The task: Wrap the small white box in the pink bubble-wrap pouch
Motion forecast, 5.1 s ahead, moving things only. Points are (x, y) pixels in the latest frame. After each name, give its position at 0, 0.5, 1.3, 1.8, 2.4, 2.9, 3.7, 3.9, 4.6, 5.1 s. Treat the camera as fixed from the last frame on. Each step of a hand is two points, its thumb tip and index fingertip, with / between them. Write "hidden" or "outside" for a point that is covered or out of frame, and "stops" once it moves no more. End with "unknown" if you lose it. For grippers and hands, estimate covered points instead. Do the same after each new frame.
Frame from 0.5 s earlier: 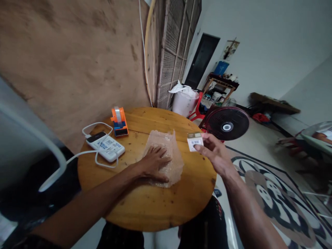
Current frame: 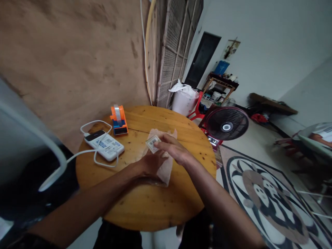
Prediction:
small white box with red print: (154, 144) (163, 145) (167, 154) stops
pink bubble-wrap pouch: (163, 157) (161, 157) (161, 158) (161, 158) (161, 158) (159, 159) (164, 149) stops
right hand: (154, 144)/(155, 143) (163, 145)/(163, 146) (167, 160)/(165, 149) (165, 161)/(165, 146) (167, 162)/(164, 149) (170, 193)/(166, 174) (176, 156)/(173, 159) (176, 153)/(173, 157) (173, 151)/(177, 155) (174, 152)/(176, 157)

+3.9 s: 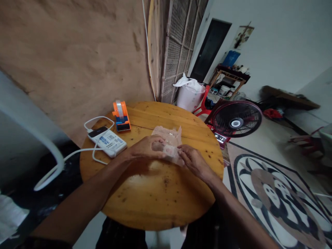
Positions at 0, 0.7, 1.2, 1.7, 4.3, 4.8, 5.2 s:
pink bubble-wrap pouch: (168, 145) (170, 146) (169, 146) (169, 145) (173, 143) (176, 143) (176, 143)
left hand: (165, 155)/(166, 146) (163, 150)/(162, 151) (165, 150)/(161, 151) (164, 150)/(162, 151) (168, 149)/(166, 147) (171, 149)/(169, 148) (170, 154)/(172, 154)
right hand: (180, 151)/(177, 155) (177, 149)/(181, 153) (178, 150)/(180, 155) (180, 149)/(179, 147) (173, 158)/(169, 155) (173, 159)/(170, 155) (178, 158)/(174, 156)

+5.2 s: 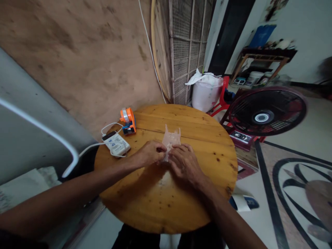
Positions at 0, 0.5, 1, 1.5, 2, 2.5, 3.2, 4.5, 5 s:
pink bubble-wrap pouch: (171, 145) (172, 150) (172, 150) (173, 149) (168, 145) (165, 144) (164, 140) (169, 146) (169, 147)
left hand: (164, 156)/(168, 156) (166, 155)/(169, 155) (165, 156)/(167, 156) (164, 157)/(169, 156) (165, 158)/(171, 158) (162, 157)/(166, 150) (163, 154)/(164, 152) (164, 155)/(168, 154) (164, 155)/(167, 155)
right hand: (172, 161)/(167, 158) (181, 153)/(187, 144) (181, 154)/(184, 152) (182, 158)/(182, 154) (169, 148)/(176, 144) (168, 150)/(172, 142) (168, 158)/(168, 141) (177, 131)/(177, 125) (174, 131)/(175, 133)

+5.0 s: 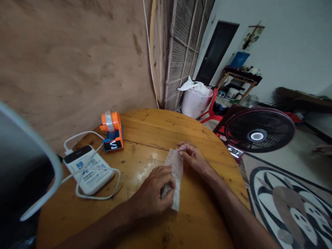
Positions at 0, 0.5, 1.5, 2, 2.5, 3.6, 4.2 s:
pink bubble-wrap pouch: (175, 176) (175, 175) (174, 175) (174, 175) (175, 175) (174, 173) (170, 182)
right hand: (180, 152)/(179, 153) (186, 153)/(182, 154) (179, 155)/(184, 156) (180, 153)/(185, 159) (185, 156)/(185, 158) (181, 151)/(182, 146) (180, 175)/(182, 162)

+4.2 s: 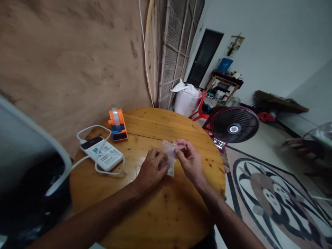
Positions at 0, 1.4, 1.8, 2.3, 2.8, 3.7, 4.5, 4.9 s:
pink bubble-wrap pouch: (169, 156) (167, 169) (168, 170) (168, 171) (167, 172) (163, 170) stops
left hand: (167, 164)/(169, 162) (159, 175)/(168, 167) (160, 173)/(169, 167) (158, 173)/(168, 167) (162, 172)/(168, 167) (161, 162)/(163, 165) (166, 171)/(167, 165) (166, 168)/(168, 161)
right hand: (176, 150)/(177, 142) (174, 177)/(171, 165) (174, 180)/(169, 168) (177, 183)/(171, 172) (177, 182)/(171, 173) (164, 182)/(171, 154) (167, 173)/(172, 152) (167, 171)/(170, 153)

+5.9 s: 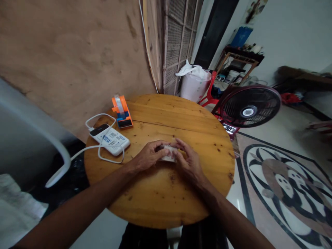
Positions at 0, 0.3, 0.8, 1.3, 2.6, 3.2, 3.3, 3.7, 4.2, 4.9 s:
small white box with red print: (169, 154) (170, 154) (170, 155) (167, 154) (175, 149) (175, 150) stops
left hand: (171, 151)/(175, 146) (171, 152)/(175, 145) (171, 154)/(173, 146) (171, 151)/(171, 146) (165, 142)/(167, 135) (171, 156)/(171, 135) (170, 157)/(171, 135) (163, 154)/(168, 133) (158, 145)/(163, 133) (159, 141)/(163, 136)
right hand: (175, 151)/(175, 139) (179, 147)/(178, 137) (177, 141)/(174, 138) (175, 151)/(172, 149) (177, 156)/(179, 135) (176, 158)/(178, 136) (176, 160)/(178, 136) (176, 161)/(177, 137) (180, 160)/(179, 136) (188, 142)/(186, 139)

